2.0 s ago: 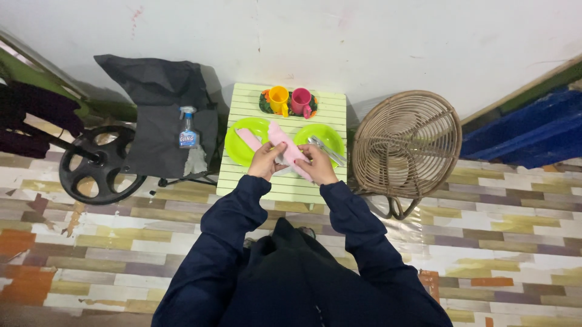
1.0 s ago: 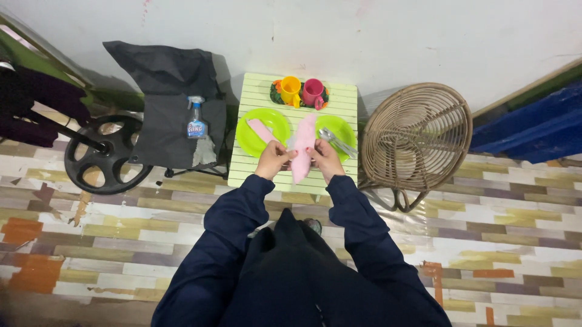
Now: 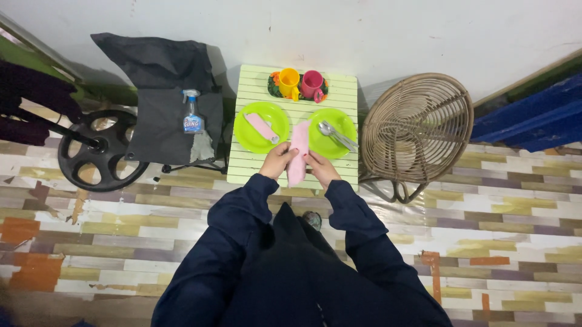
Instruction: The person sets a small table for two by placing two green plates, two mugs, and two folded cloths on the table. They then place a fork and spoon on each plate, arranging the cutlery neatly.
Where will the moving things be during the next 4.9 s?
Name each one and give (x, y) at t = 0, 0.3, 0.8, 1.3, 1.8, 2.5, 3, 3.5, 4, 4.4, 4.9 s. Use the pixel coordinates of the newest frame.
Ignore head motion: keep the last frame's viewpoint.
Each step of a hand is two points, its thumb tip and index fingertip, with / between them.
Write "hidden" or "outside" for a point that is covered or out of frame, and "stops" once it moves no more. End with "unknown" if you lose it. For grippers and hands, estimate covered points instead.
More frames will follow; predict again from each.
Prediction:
rolled pink cloth: (298, 153) (305, 149) (312, 145) (313, 152) (312, 153) (312, 145) (334, 148) (379, 160) (411, 160) (388, 154) (329, 140)
left hand: (296, 151)/(297, 150) (304, 146)/(303, 141) (304, 146)/(298, 141) (305, 149)/(299, 149) (301, 159)/(306, 149) (301, 148)/(299, 142) (313, 160)/(315, 152) (368, 163)/(362, 153) (402, 161)/(394, 160) (380, 158)/(373, 153) (324, 147)/(321, 144)
right hand: (307, 156)/(303, 152) (307, 153)/(303, 147) (315, 147)/(317, 135) (329, 137)/(331, 134) (328, 143)/(331, 138) (326, 144)/(324, 133) (341, 145)/(341, 138) (387, 155)/(384, 150) (439, 150)/(433, 149) (419, 138)/(413, 135) (370, 138)/(368, 135)

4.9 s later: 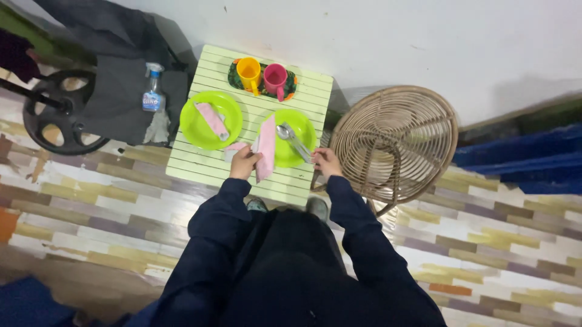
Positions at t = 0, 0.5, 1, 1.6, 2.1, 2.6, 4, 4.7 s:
rolled pink cloth: (266, 148) (270, 145) (271, 140) (284, 136) (288, 136) (284, 140) stops
bunch of steel forks and spoons: (295, 143) (295, 143) (290, 137) (304, 127) (315, 127) (320, 127) (317, 118) (316, 128)
left hand: (260, 155)/(259, 151) (264, 158)/(262, 154) (269, 150)/(267, 149) (281, 145)/(275, 145) (282, 147)/(275, 144) (263, 151)/(259, 149) (272, 164)/(265, 164) (267, 164)/(262, 162)
right hand: (315, 151)/(315, 148) (302, 150)/(306, 142) (292, 149)/(296, 135) (305, 138)/(309, 130) (315, 137)/(319, 128) (319, 136)/(325, 128) (316, 127)/(321, 119) (315, 137)/(320, 130)

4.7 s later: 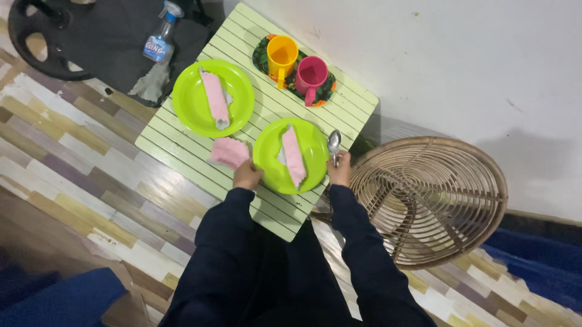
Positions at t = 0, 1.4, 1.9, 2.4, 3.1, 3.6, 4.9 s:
loose pink and grey cloth: (229, 153) (230, 157) (230, 157) (229, 159) (227, 173) stops
bunch of steel forks and spoons: (335, 150) (338, 148) (338, 149) (336, 148) (296, 156) (296, 166) (339, 167)
left hand: (262, 171)/(257, 167) (260, 169)/(254, 169) (260, 170)/(255, 170) (246, 172)/(249, 158) (275, 170)/(283, 166) (294, 168)/(299, 166) (336, 162)/(339, 160)
right hand: (329, 160)/(338, 153) (332, 159)/(341, 151) (333, 158)/(341, 150) (330, 155)/(338, 149) (296, 168)/(297, 157) (299, 171)/(304, 166) (348, 164)/(347, 165)

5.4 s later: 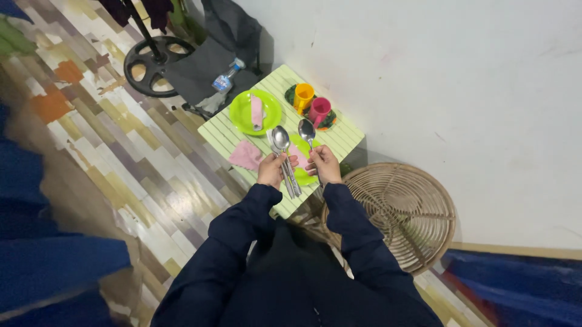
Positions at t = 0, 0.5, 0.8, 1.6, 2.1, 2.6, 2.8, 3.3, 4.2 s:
bunch of steel forks and spoons: (285, 162) (268, 182) (270, 186) (295, 174) (288, 178) (282, 180) (281, 180) (281, 180) (289, 168)
steel spoon: (312, 147) (286, 175) (287, 177) (329, 151) (318, 157) (306, 162) (304, 162) (301, 163) (306, 159)
left hand: (283, 154)/(286, 154) (266, 180)/(270, 177) (268, 184)/(272, 179) (292, 173)/(292, 169) (286, 177)/(286, 174) (282, 179)/(281, 178) (280, 180)/(280, 178) (280, 179)/(280, 178) (288, 167)/(289, 165)
right hand: (313, 153)/(313, 155) (289, 188)/(288, 179) (291, 194)/(290, 186) (335, 164)/(332, 158) (324, 166)/(321, 160) (312, 168)/(310, 163) (311, 168)/(309, 164) (308, 170)/(306, 166) (298, 172)/(303, 169)

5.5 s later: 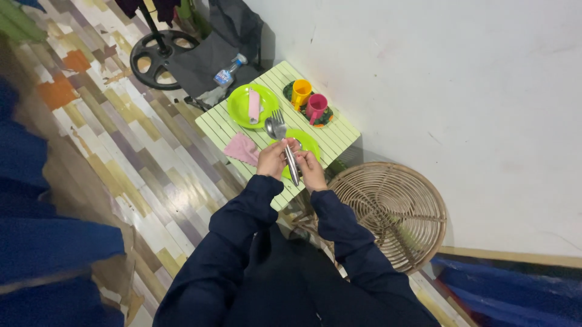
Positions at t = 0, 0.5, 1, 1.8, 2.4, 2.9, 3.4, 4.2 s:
bunch of steel forks and spoons: (286, 147) (287, 149) (285, 148) (290, 160) (272, 160) (275, 163) (275, 162) (278, 155)
steel fork: (286, 147) (291, 149) (295, 150) (301, 145) (322, 148) (305, 161) (302, 161) (299, 153)
left hand: (284, 141)/(291, 143) (291, 143)/(294, 146) (292, 151)/(297, 148) (293, 160)/(296, 157) (271, 159)/(269, 154) (274, 162)/(275, 161) (274, 161)/(276, 160) (278, 156)/(280, 154)
right hand: (299, 158)/(297, 157) (292, 167)/(302, 160) (297, 163)/(303, 158) (306, 151)/(308, 149) (325, 155)/(328, 151) (312, 168)/(314, 165) (308, 169)/(310, 167) (302, 160)/(302, 158)

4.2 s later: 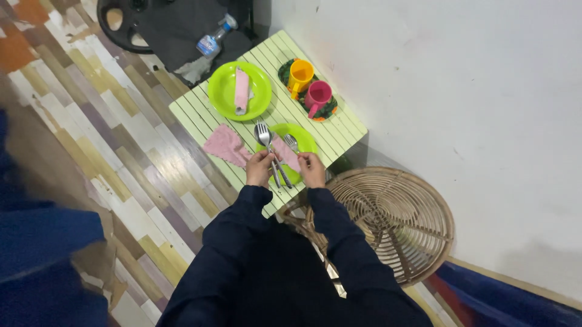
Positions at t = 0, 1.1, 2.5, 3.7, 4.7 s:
bunch of steel forks and spoons: (271, 153) (268, 146) (120, 103) (141, 3) (189, 58)
left hand: (272, 155)/(273, 153) (268, 147)/(268, 145) (118, 108)/(125, 104) outside/(141, 0) (187, 60)/(190, 64)
right hand: (300, 159)/(300, 156) (279, 156)/(280, 160) (124, 115)/(126, 112) (140, 13)/(146, 13) (175, 61)/(183, 62)

